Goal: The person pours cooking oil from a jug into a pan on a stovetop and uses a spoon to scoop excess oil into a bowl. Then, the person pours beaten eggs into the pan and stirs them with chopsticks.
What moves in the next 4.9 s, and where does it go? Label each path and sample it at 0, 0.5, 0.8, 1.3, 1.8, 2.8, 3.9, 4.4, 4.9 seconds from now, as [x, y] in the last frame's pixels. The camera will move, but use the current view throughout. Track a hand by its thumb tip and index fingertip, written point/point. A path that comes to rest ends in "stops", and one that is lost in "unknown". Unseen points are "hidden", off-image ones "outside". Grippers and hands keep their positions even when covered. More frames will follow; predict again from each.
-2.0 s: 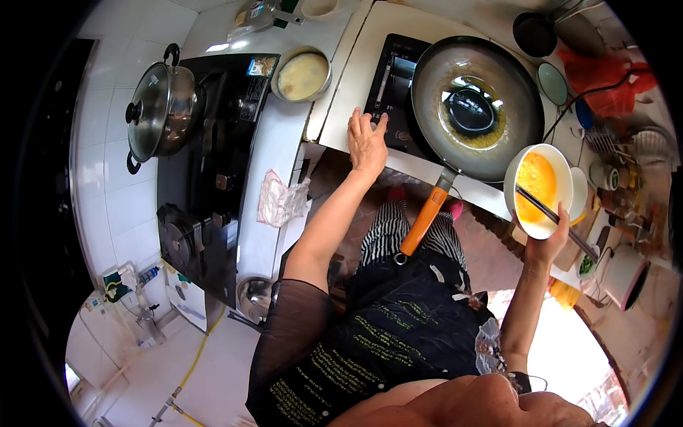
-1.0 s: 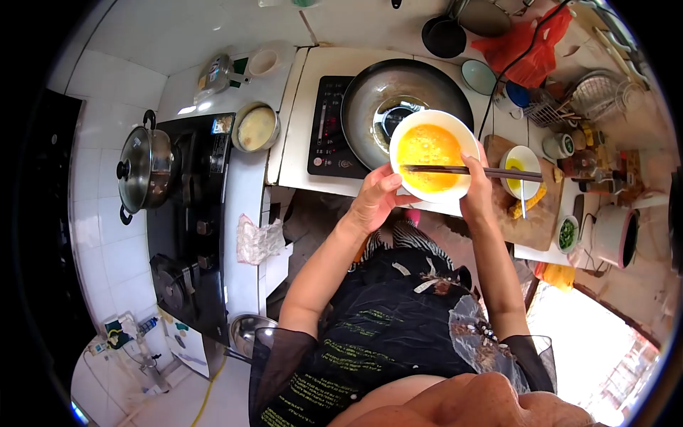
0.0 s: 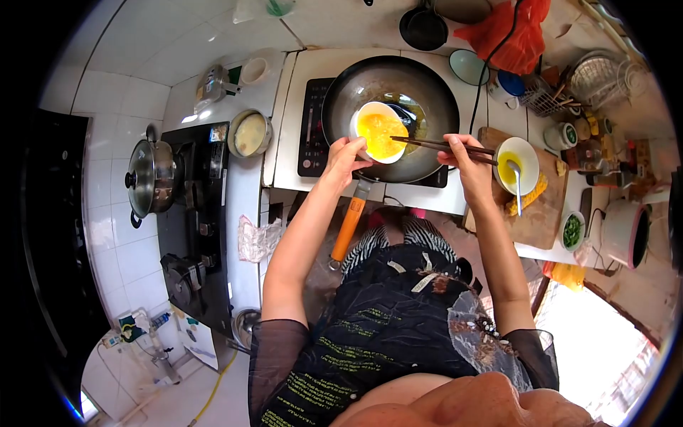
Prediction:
white floral ceramic bowl: [379, 132] [371, 131] [363, 115] [366, 90] [358, 83] [395, 66] [399, 62] [379, 64] [350, 82]
pair of dark chopsticks: [444, 147] [446, 149] [447, 149] [440, 144] [411, 164] [443, 106] [428, 126] [455, 135] [467, 111]
left hand: [363, 141]/[365, 140] [366, 140]/[353, 133] [366, 138]/[341, 112] [363, 116]/[343, 82] [352, 110]/[336, 74] [387, 89]/[371, 54] [395, 90]/[373, 59] [376, 83]/[354, 67] [315, 94]/[328, 90]
right hand: [453, 137]/[447, 140] [457, 140]/[450, 143] [461, 141]/[453, 142] [449, 149]/[446, 143] [421, 170]/[417, 163] [495, 115]/[482, 110] [471, 150]/[458, 146] [480, 148]/[467, 143] [497, 134]/[484, 127]

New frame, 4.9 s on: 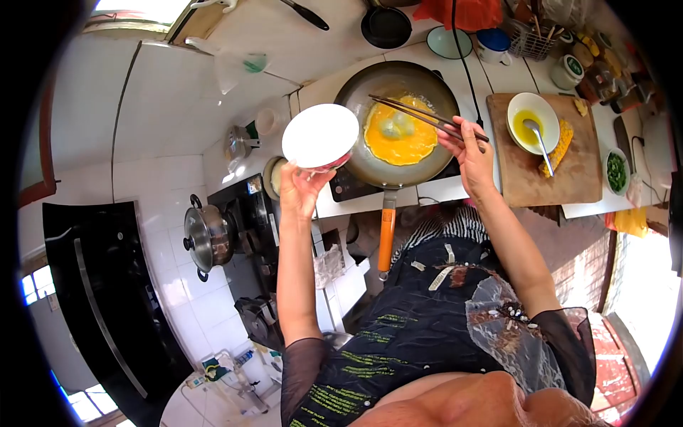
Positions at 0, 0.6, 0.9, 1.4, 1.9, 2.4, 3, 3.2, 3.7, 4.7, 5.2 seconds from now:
white floral ceramic bowl: [320, 139] [356, 153] [393, 155] [576, 185] [582, 173] [555, 197] stops
pair of dark chopsticks: [427, 117] [389, 144] [419, 109] [468, 97] [459, 134] [417, 194] [404, 149] [408, 142] [413, 123] [412, 122] [397, 138]
frying pan with orange handle: [396, 125] [396, 125] [396, 125] [396, 125] [396, 125] [396, 125] [424, 129] stops
left hand: [292, 166]/[307, 151] [326, 177]/[352, 159] [356, 179]/[381, 160] [557, 188]/[552, 180] [573, 190]/[559, 179] [421, 244]/[421, 235] [379, 240]/[374, 236] [392, 240]/[376, 232] [400, 242]/[385, 241] stops
right hand: [463, 126]/[451, 124] [418, 185]/[415, 171] [432, 126]/[426, 115] [474, 94]/[464, 97] [484, 127]/[471, 124] [429, 196]/[425, 192] [409, 158]/[406, 151] [414, 148]/[411, 142] [421, 112]/[420, 114] [434, 105]/[428, 112] [399, 130]/[400, 131]

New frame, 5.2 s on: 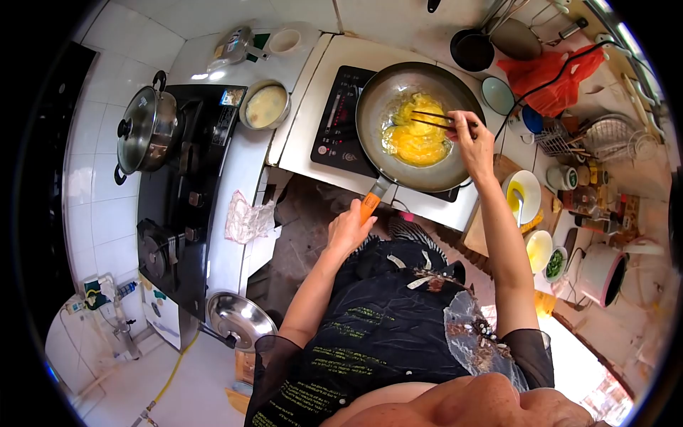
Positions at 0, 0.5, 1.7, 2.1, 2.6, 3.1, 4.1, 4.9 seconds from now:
pair of dark chopsticks: [443, 122] [448, 160] [447, 141] [462, 157] [448, 137] [434, 129] [455, 126] [461, 142]
right hand: [454, 117]/[448, 118] [454, 161]/[450, 157] [460, 140]/[456, 138] [478, 152]/[471, 150] [454, 139]/[451, 136] [441, 134]/[439, 132] [459, 125]/[454, 122] [475, 138]/[467, 139]

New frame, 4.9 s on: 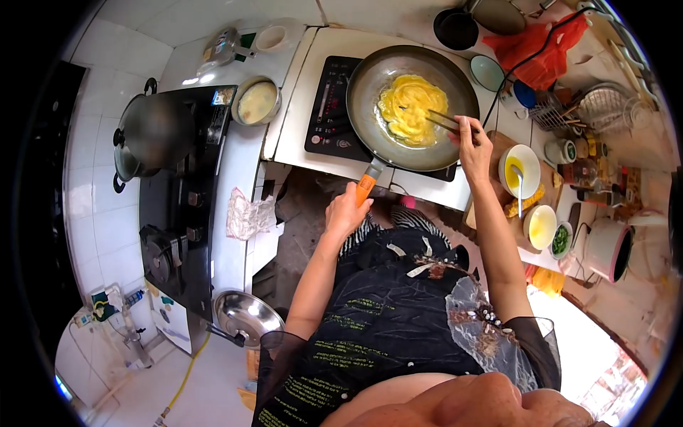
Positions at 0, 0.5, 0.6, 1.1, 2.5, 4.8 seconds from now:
pair of dark chopsticks: [454, 124] [436, 101] [431, 105] [416, 114] [469, 124] [469, 130]
right hand: [467, 119]/[459, 120] [450, 101]/[442, 99] [450, 100]/[441, 100] [430, 107]/[425, 108] [492, 116]/[483, 112] [483, 125]/[475, 124]

